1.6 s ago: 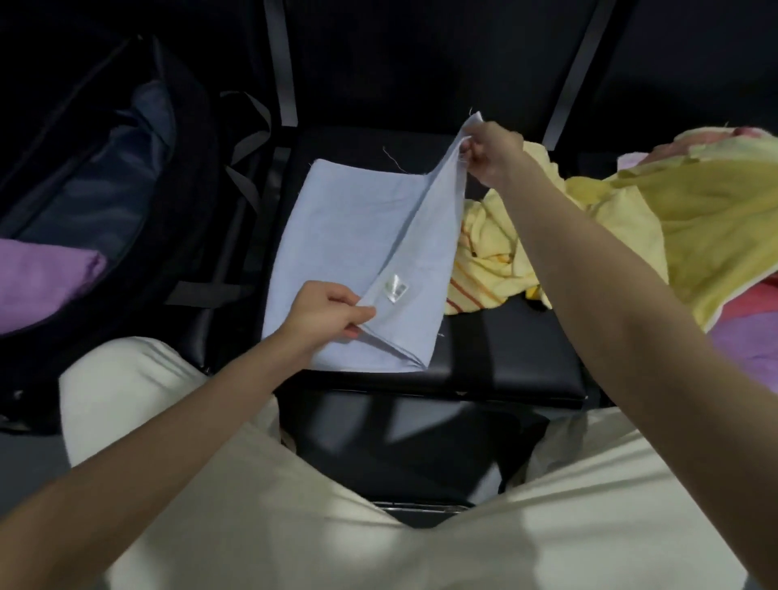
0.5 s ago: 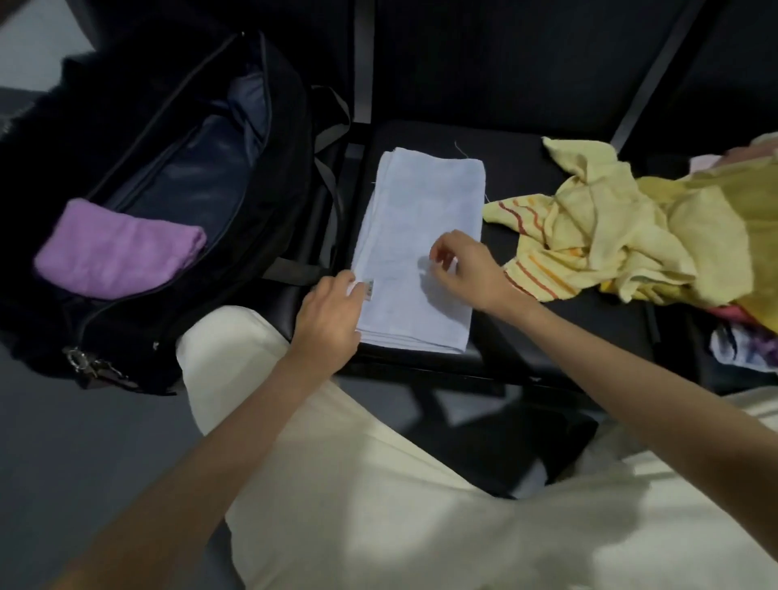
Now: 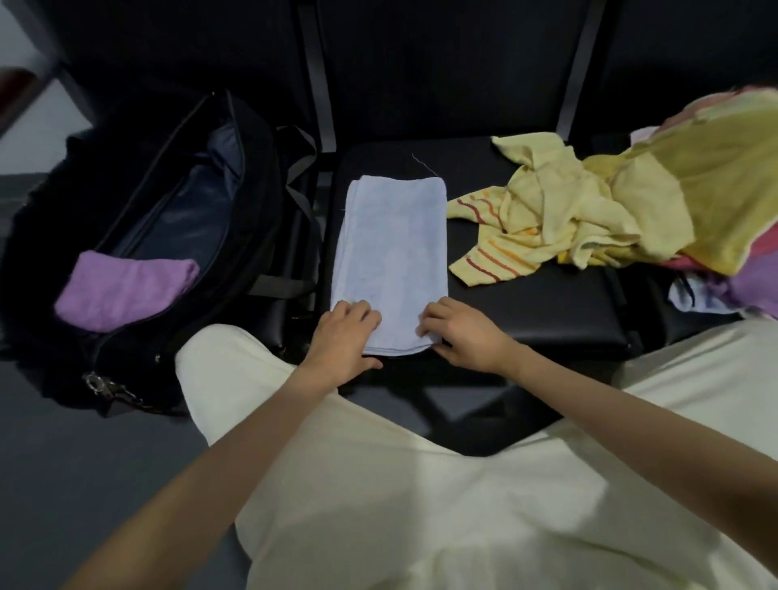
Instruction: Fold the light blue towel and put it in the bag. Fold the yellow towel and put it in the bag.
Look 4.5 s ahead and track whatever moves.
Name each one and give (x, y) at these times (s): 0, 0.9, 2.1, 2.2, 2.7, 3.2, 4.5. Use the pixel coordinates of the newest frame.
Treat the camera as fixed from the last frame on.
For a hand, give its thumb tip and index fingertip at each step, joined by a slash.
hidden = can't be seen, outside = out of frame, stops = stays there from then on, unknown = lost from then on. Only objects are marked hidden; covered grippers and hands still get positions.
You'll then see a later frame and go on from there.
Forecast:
light blue towel: (391, 262) (401, 259) (392, 286) (393, 287) (394, 291) (257, 233) (165, 233)
left hand: (383, 360)/(375, 322) (375, 278)/(353, 255) (350, 255)/(342, 244) (351, 255)/(332, 242) (367, 282)/(337, 295) (187, 209)/(166, 225) (253, 204)/(233, 176)
right hand: (433, 345)/(423, 333) (442, 261)/(460, 257) (437, 244)/(441, 239) (432, 242)/(442, 235) (433, 274)/(450, 275) (277, 210)/(288, 200) (349, 205)/(341, 167)

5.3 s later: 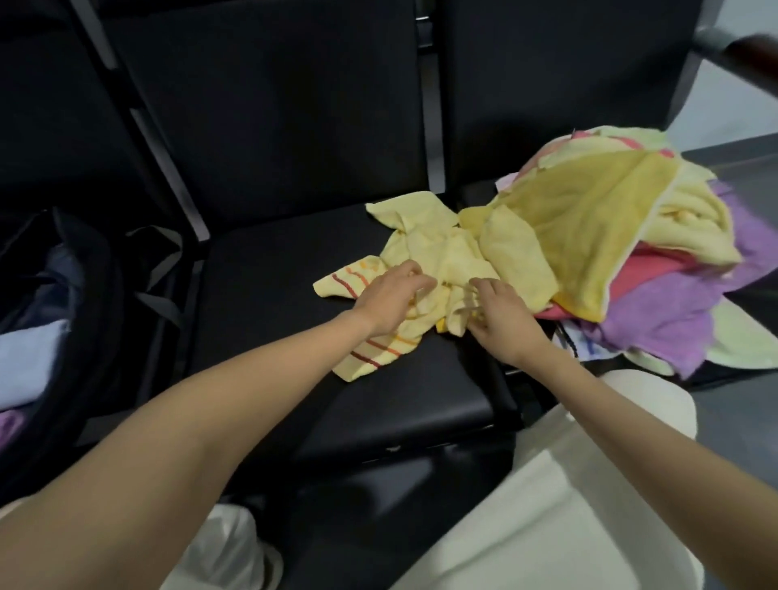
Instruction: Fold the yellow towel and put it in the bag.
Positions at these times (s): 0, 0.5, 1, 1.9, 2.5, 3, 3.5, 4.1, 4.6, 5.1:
plain yellow towel: (438, 253) (437, 258) (442, 260) (385, 285) (332, 311) (349, 318) (339, 317) (347, 318) (344, 327) (331, 340)
left hand: (405, 294)/(432, 279) (404, 287)/(415, 279) (414, 264)/(424, 268) (209, 328)/(225, 350) (65, 334)/(97, 356) (157, 393)/(149, 386) (317, 384)/(317, 398) (166, 404)/(179, 431) (163, 414)/(173, 434) (197, 450)/(205, 434)
right hand: (473, 321)/(474, 284) (472, 318)/(471, 292) (471, 338)/(466, 316) (311, 398)/(312, 339) (305, 373)/(320, 378) (356, 338)/(346, 343) (339, 375)/(337, 383) (424, 350)/(424, 328) (401, 310)/(394, 324) (376, 349)/(362, 340)

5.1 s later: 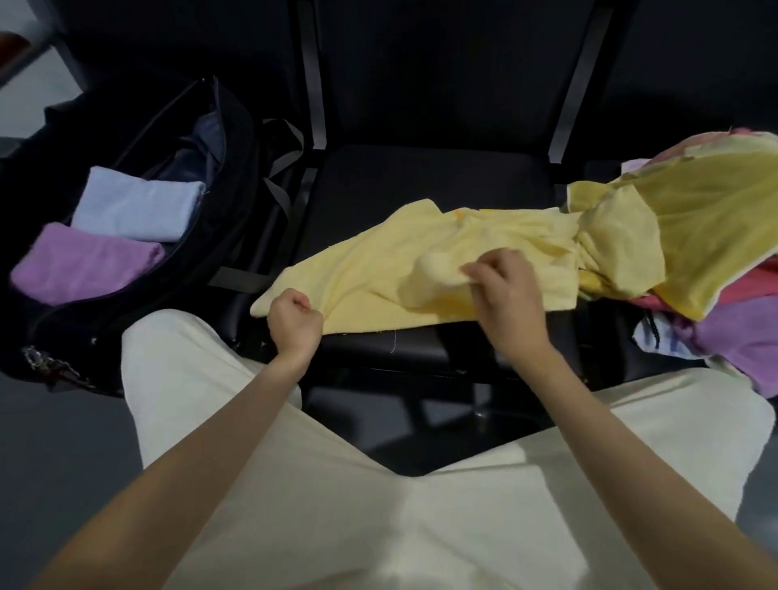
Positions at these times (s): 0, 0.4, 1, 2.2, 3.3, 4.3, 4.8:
plain yellow towel: (419, 268) (425, 270) (433, 269) (463, 268) (462, 260) (485, 253) (492, 185)
left hand: (300, 319)/(311, 308) (335, 329)/(338, 318) (298, 286)/(269, 293) (419, 296)/(420, 279) (431, 289)/(433, 286) (334, 253)/(334, 248) outside
right hand: (482, 279)/(472, 267) (454, 301)/(447, 285) (438, 309)/(441, 306) (455, 321)/(445, 314) (463, 292)/(461, 282) (652, 150)/(653, 137) outside

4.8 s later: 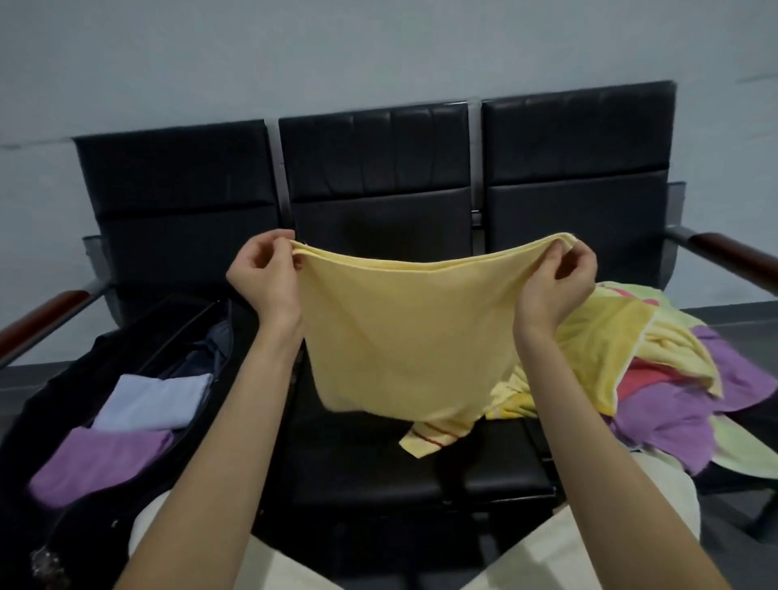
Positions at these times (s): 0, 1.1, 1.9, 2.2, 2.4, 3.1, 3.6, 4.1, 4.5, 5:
plain yellow towel: (416, 335) (390, 366) (381, 398) (383, 395) (382, 391) (377, 392) (342, 404) (341, 410) (341, 405) (349, 406)
left hand: (285, 248)/(295, 237) (270, 377)/(288, 377) (440, 466)/(432, 436) (448, 423)/(446, 425) (434, 408)/(428, 414) (405, 423)/(394, 419) (311, 446)/(298, 443) (282, 468)/(273, 462) (308, 490)/(316, 466) (324, 493)/(321, 473)
right hand: (561, 246)/(559, 242) (483, 356)/(482, 361) (465, 430)/(466, 426) (482, 397)/(482, 400) (472, 387)/(475, 402) (449, 343)/(452, 343) (362, 327)/(361, 329) (326, 368)/(329, 367) (359, 474)/(363, 455) (378, 462)/(385, 467)

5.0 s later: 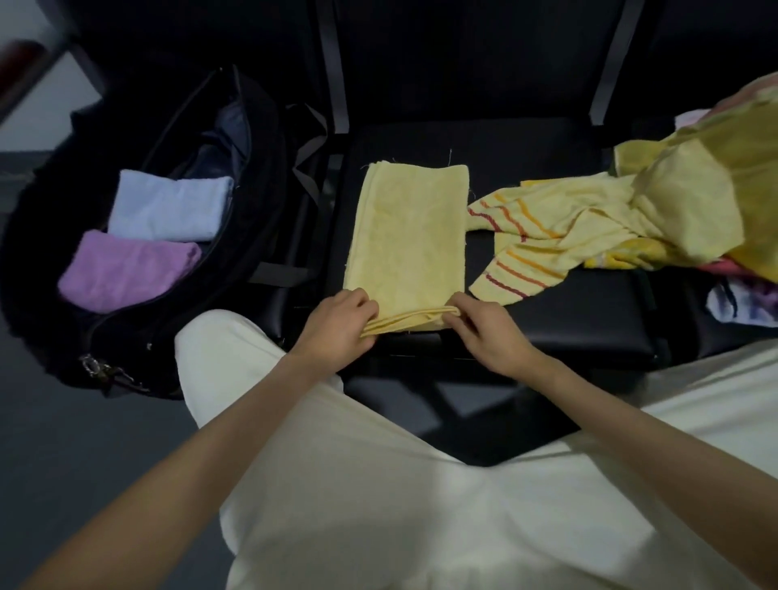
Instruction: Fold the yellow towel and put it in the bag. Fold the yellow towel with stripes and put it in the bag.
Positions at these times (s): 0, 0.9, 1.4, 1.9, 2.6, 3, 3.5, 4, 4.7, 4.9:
plain yellow towel: (411, 243) (422, 259) (418, 270) (413, 271) (307, 226) (194, 168) (195, 141) (198, 154) (182, 152) (182, 152)
left hand: (377, 336)/(373, 315) (397, 324)/(400, 290) (373, 285)/(375, 277) (365, 244)/(335, 237) (252, 219)/(235, 220) (142, 163)/(128, 166) (155, 133)/(137, 133) (157, 153)/(136, 132) (397, 182)/(383, 147) (498, 225)/(494, 200)
right hand: (445, 314)/(452, 320) (470, 330)/(455, 289) (472, 273)/(480, 280) (453, 239)/(468, 230) (338, 211)/(358, 199) (217, 150)/(224, 137) (222, 132)/(222, 115) (232, 140)/(214, 111) (508, 202)/(517, 155) (605, 244)/(613, 207)

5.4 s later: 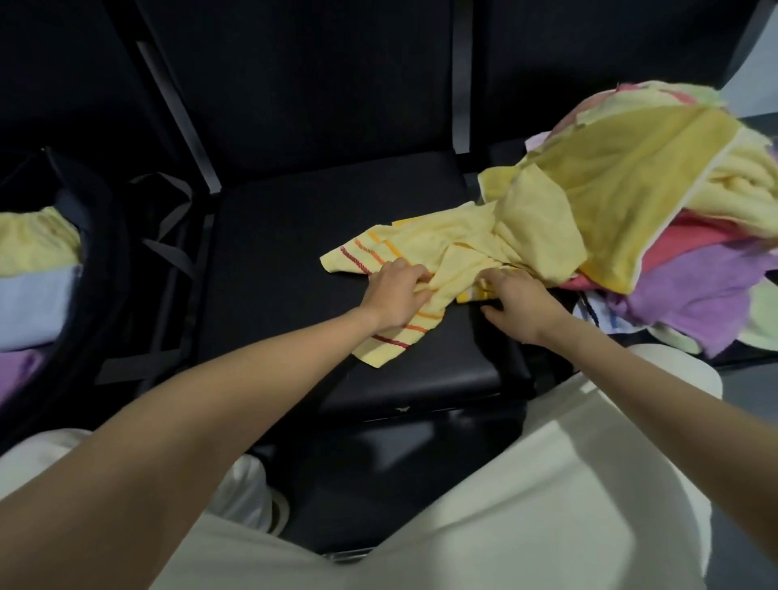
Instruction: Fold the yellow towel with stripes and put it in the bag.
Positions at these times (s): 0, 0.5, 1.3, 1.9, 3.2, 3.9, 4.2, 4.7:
yellow towel with red and orange stripes: (462, 255) (431, 250) (390, 282) (382, 275) (336, 292) (328, 318) (321, 327) (330, 328)
left hand: (431, 289)/(427, 282) (374, 258)/(381, 272) (250, 338)/(260, 328) (333, 230)/(345, 247) (188, 155)/(203, 155) (169, 239)/(181, 229) (152, 296)/(160, 286) (195, 334)/(190, 340)
right hand: (484, 308)/(483, 278) (478, 267)/(478, 233) (425, 292)/(423, 291) (440, 256)/(440, 254) (463, 261)/(469, 241) (372, 344)/(386, 345) (381, 342)/(391, 338) (410, 338)/(408, 338)

